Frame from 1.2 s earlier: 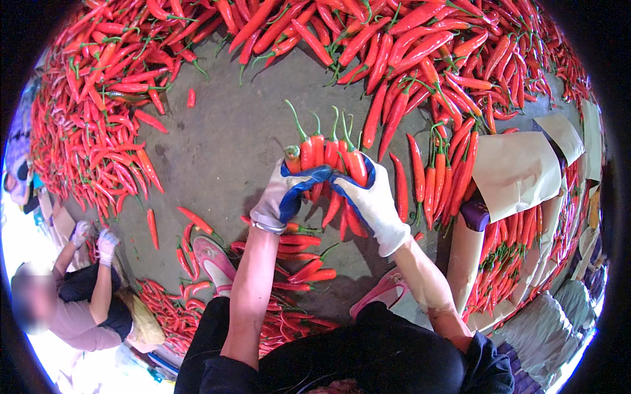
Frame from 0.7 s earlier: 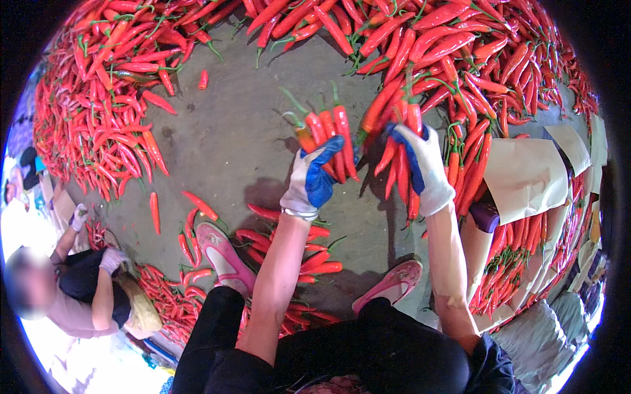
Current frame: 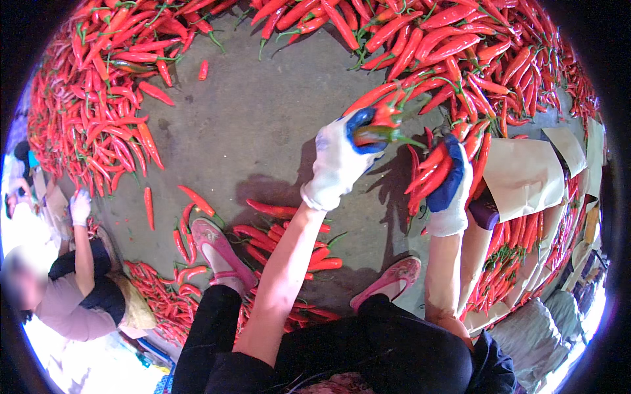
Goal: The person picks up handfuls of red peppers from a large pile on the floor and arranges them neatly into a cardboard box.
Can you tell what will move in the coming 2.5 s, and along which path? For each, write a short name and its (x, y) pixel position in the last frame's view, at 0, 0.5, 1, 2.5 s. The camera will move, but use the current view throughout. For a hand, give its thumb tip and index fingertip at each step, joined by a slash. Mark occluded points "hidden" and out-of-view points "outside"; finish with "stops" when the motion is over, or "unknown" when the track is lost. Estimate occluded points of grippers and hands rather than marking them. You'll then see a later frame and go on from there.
bunch of red and greenish peppers: (377, 128) (339, 183) (385, 143) (300, 175)
bunch of red peppers: (439, 165) (442, 161) (455, 145) (366, 193)
long red pepper: (413, 112) (413, 112) (387, 127) hidden
left hand: (384, 143)/(376, 116) (333, 192)/(339, 168) (369, 150)/(368, 120) (311, 186)/(319, 174)
right hand: (453, 141)/(445, 134) (444, 143)/(445, 131) (459, 124)/(458, 108) (359, 179)/(354, 174)

